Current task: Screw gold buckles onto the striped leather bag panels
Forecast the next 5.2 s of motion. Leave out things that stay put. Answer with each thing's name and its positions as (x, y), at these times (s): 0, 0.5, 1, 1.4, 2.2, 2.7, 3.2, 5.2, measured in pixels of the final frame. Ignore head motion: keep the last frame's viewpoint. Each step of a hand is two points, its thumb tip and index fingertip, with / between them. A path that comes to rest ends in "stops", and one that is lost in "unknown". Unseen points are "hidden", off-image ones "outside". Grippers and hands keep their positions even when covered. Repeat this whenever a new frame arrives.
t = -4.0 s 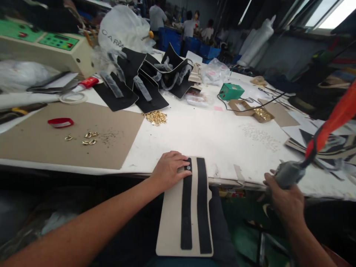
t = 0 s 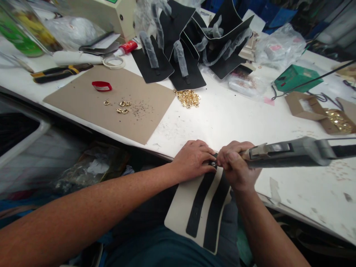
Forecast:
striped leather bag panel: (199, 205) (198, 209) (198, 208) (198, 208) (203, 205) (208, 205) (211, 210) (6, 248)
grey electric screwdriver: (289, 154) (270, 154) (259, 146) (266, 149) (279, 187) (317, 212) stops
right hand: (229, 152)/(231, 160) (228, 153)/(229, 166) (226, 149)/(228, 168) (229, 150)/(231, 169) (268, 193)/(268, 187) (251, 216)/(249, 206) (227, 204)/(225, 186) (89, 173)/(74, 174)

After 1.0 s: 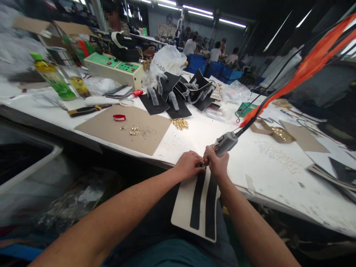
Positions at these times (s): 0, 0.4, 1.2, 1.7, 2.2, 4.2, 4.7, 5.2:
striped leather bag panel: (196, 202) (197, 201) (199, 197) (203, 194) (205, 195) (95, 194) (108, 192) (116, 191)
grey electric screwdriver: (224, 144) (228, 145) (249, 174) (279, 191) stops
right hand: (206, 146)/(209, 158) (208, 147)/(211, 158) (239, 175)/(242, 176) (237, 203)/(239, 203) (215, 187)/(212, 177) (139, 153)/(123, 161) (141, 134)/(143, 138) (136, 138)/(135, 138)

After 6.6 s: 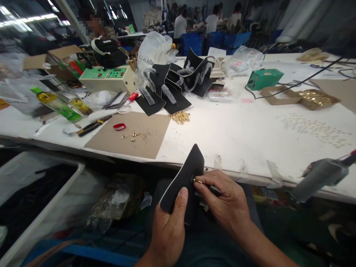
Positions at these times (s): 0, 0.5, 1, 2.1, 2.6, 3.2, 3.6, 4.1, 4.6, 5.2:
striped leather bag panel: (185, 185) (187, 185) (207, 197) (227, 196) (211, 186) (209, 192) (212, 179) (213, 168) (213, 168) (209, 186)
gold buckle: (197, 180) (199, 183) (206, 187) hidden hidden hidden hidden hidden hidden hidden
left hand: (184, 188)/(185, 179) (192, 196)/(192, 189) (222, 238)/(207, 194) (216, 194)/(216, 183) (211, 159)/(210, 154) (206, 152)/(202, 136) (211, 156)/(213, 151) (209, 157)/(211, 151) (209, 157)/(211, 151) (212, 161)/(212, 154)
right hand: (199, 183)/(195, 184) (201, 196)/(200, 182) (215, 207)/(209, 192) (226, 197)/(221, 194) (217, 157)/(217, 163) (216, 157)/(216, 156) (224, 150)/(224, 149) (294, 126)/(300, 126) (288, 130)/(292, 134) (293, 136)/(291, 141)

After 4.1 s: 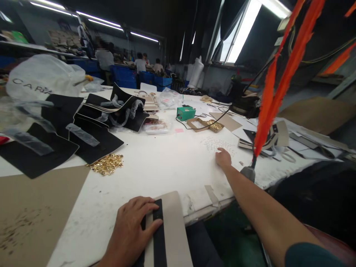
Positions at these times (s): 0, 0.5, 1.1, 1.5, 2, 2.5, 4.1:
striped leather bag panel: (164, 237) (164, 237) outside outside outside outside outside
grey electric screwdriver: (248, 174) (248, 174) (248, 174) (248, 174) (248, 174) (248, 174) (248, 187)
small oval metal plate: hidden hidden hidden (191, 179) (158, 220) (158, 219) (161, 220)
left hand: (156, 219)/(157, 209) (157, 220)/(158, 210) (161, 227)/(159, 215) (163, 228)/(160, 216) (164, 227)/(161, 216) (163, 225)/(161, 215) (164, 230)/(161, 215)
right hand: (215, 151)/(217, 150) (213, 155)/(216, 157) (216, 159)/(217, 163) (192, 181)/(193, 180) (161, 220)/(160, 225) (160, 219)/(163, 219) (229, 191)/(233, 189)

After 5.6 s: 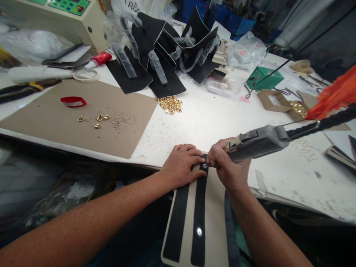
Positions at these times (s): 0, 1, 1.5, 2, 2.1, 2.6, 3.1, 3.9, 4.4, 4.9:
striped leather bag panel: (196, 215) (196, 214) (199, 212) (203, 220) (220, 207) (224, 183) (208, 173) (206, 156) (207, 157) (207, 168)
grey electric screwdriver: (256, 145) (275, 183) (281, 196) (299, 195) stops
gold buckle: hidden hidden hidden hidden hidden (220, 214) (214, 181) (205, 170) (206, 175) (203, 184)
gold buckle: hidden hidden hidden hidden (224, 184) (236, 149) (211, 137) (209, 129) (213, 131) (215, 138)
left hand: (206, 174)/(204, 164) (206, 175)/(205, 164) (204, 173)/(205, 162) (213, 182)/(209, 171) unknown

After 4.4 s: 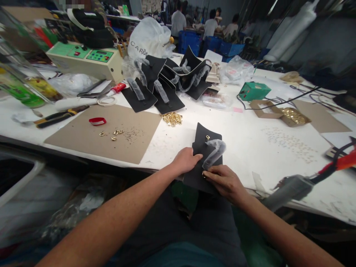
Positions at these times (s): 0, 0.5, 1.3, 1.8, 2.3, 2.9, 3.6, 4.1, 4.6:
striped leather bag panel: (205, 159) (205, 169) (205, 178) (206, 179) (206, 177) (205, 178) (210, 182) outside hidden
gold buckle: (204, 175) (201, 182) (203, 195) (203, 196) (203, 194) (202, 195) hidden hidden hidden
gold buckle: (207, 137) (209, 143) (207, 149) (205, 153) (205, 152) (204, 151) (214, 163) outside hidden
left hand: (202, 155)/(196, 160) (203, 163)/(191, 169) (195, 152)/(185, 139) (201, 159)/(199, 145) (205, 163)/(202, 153) (203, 161)/(200, 153) (199, 170)/(204, 165) unknown
right hand: (211, 178)/(203, 172) (221, 148)/(218, 146) (205, 153)/(203, 151) (206, 154)/(207, 154) (204, 151)/(207, 154) (214, 148)/(213, 146) (226, 193)/(219, 187) outside outside

